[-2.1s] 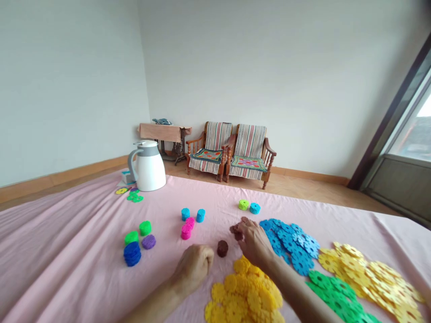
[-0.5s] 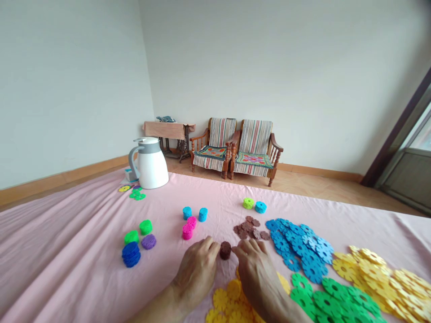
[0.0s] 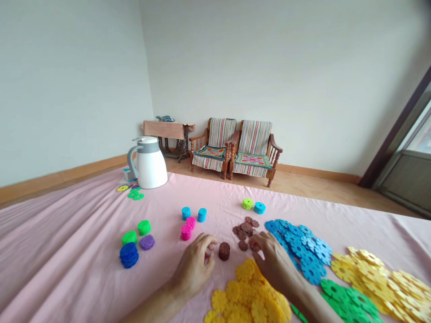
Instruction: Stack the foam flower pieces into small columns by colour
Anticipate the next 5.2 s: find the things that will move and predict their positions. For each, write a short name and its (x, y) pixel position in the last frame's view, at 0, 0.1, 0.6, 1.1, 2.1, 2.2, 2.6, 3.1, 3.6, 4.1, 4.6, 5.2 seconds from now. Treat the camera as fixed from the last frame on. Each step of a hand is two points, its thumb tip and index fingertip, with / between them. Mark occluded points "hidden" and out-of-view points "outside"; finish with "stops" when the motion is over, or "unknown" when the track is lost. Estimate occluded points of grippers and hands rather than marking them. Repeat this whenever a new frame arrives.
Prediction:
brown flower piece: hidden hidden hidden hidden hidden hidden hidden (255, 236) (256, 237) (229, 244) (225, 243) (225, 243)
left hand: (207, 257)/(219, 247) (207, 258)/(219, 248) (207, 258)/(219, 250) (212, 260)/(222, 250) (225, 258)/(226, 241) (225, 257)/(226, 242) (224, 257)/(226, 246) (224, 260)/(227, 246) (222, 260)/(225, 246) (218, 258)/(225, 249) (212, 254)/(222, 245) (234, 226)/(236, 225)
right hand: (255, 249)/(249, 250) (252, 249)/(247, 249) (246, 248)/(243, 244) (244, 249)/(242, 252) (234, 247)/(233, 244) (231, 248)/(231, 246) (229, 251)/(227, 247) (263, 241)/(257, 238) (260, 249)/(255, 247) (235, 249)/(233, 245) (247, 245)/(245, 246) (281, 272)/(273, 268)

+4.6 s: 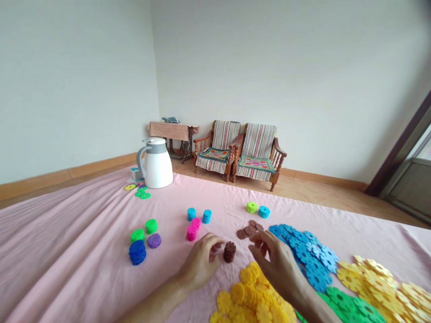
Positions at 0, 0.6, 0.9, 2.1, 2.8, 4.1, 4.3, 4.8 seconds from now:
brown flower piece: (241, 234) (241, 234) (245, 231) (213, 268) (215, 270) (208, 277) (208, 279) (228, 238)
left hand: (218, 255)/(228, 246) (240, 229)/(241, 227) (244, 239)/(244, 233) (209, 270)/(214, 261) (215, 243)/(219, 245) (202, 285)/(211, 278) (202, 286)/(210, 281) (228, 247)/(233, 243)
right hand: (253, 248)/(251, 248) (286, 276)/(278, 272) (296, 271)/(290, 276) (294, 275)/(289, 283) (289, 278)/(280, 274) (287, 283)/(276, 281) (286, 286)/(277, 289) (285, 287)/(278, 293)

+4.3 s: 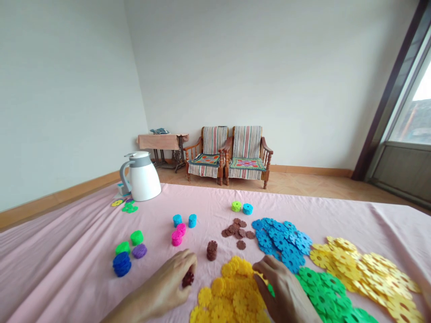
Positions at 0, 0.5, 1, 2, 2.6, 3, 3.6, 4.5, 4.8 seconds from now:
stack of brown flower pieces: (211, 250) (211, 250) (211, 250) (211, 249) (212, 251) (212, 252) (210, 249) (199, 235) (199, 234)
brown flower piece: (188, 279) (205, 238) (213, 243) (212, 245) (212, 247) (212, 248) (210, 245) (199, 231) (199, 230)
left hand: (183, 287)/(191, 281) (206, 247)/(211, 242) (211, 250)/(219, 240) (212, 261)/(219, 250) (206, 261)/(213, 267) (214, 276)/(221, 276) (207, 275)/(216, 266) (199, 257)/(207, 249) (196, 257)/(204, 249)
right hand: (259, 274)/(253, 278) (259, 275)/(255, 282) stops

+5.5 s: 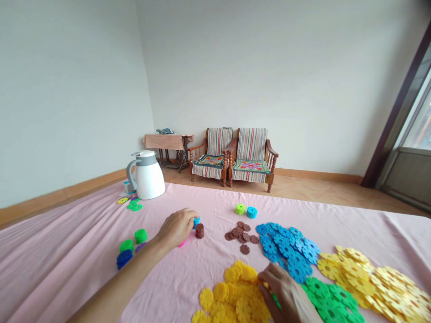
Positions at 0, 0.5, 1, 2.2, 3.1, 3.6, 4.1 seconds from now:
brown flower piece: hidden hidden (229, 236) (232, 238) (198, 254) (195, 248) (195, 248)
left hand: (192, 221)/(201, 221) (195, 219)/(205, 220) (194, 222)/(202, 223) (234, 244)/(237, 242) (199, 258)/(201, 257) (196, 251)/(201, 237) (232, 254)/(229, 250)

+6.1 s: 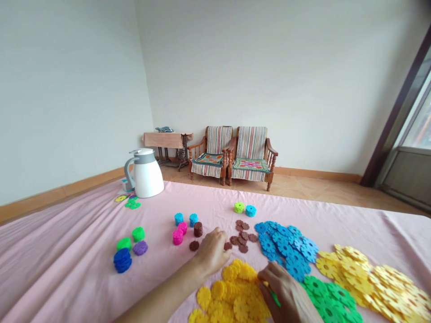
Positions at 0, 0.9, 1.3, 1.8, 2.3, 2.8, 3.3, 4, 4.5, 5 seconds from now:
brown flower piece: (227, 246) (194, 245) (194, 246) (195, 249) (196, 252) (193, 258) (193, 258) (193, 258) (193, 258) hidden
brown flower piece: hidden hidden hidden hidden hidden hidden hidden (251, 234) (215, 249) (199, 254)
left hand: (226, 249)/(227, 247) (193, 247)/(193, 245) (192, 250)/(196, 244) (195, 254)/(194, 255) (200, 259)/(200, 255) (200, 260)/(198, 255) (198, 260)/(197, 254) (198, 265)/(199, 258) (195, 263)/(195, 257) (195, 265)/(196, 253)
right hand: (262, 281)/(261, 290) (264, 283)/(264, 297) (263, 283)/(264, 296) (261, 282)/(263, 296) (264, 283)/(260, 287) (264, 276)/(259, 275) (266, 266)/(260, 265) (251, 242)/(247, 237) (217, 256)/(213, 250) (227, 245)/(226, 251)

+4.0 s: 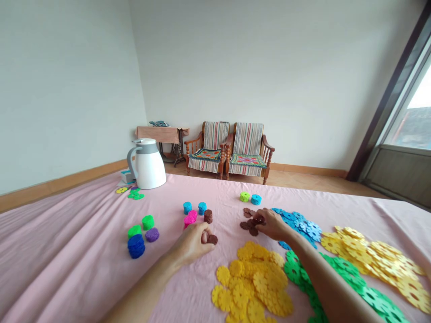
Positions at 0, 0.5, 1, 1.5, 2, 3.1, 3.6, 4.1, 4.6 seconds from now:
brown flower piece: (259, 219) (227, 232) (212, 237) (212, 237) hidden hidden hidden hidden hidden
brown flower piece: hidden hidden hidden (246, 224) (246, 224) (226, 220) (215, 234) stops
left hand: (212, 247)/(212, 241) (209, 246)/(208, 240) (209, 247)/(209, 237) (215, 245)/(219, 239) (221, 237)/(223, 226) (226, 224)/(225, 220) (213, 239)/(214, 234) (212, 238)/(212, 233) (217, 235)/(217, 227)
right hand: (259, 225)/(255, 221) (231, 238)/(227, 232) (243, 225)/(241, 231) (303, 173)/(291, 181) (316, 227)/(315, 235) (321, 237)/(321, 244) (320, 240)/(319, 244) (319, 240)/(318, 245) (319, 239)/(323, 248)

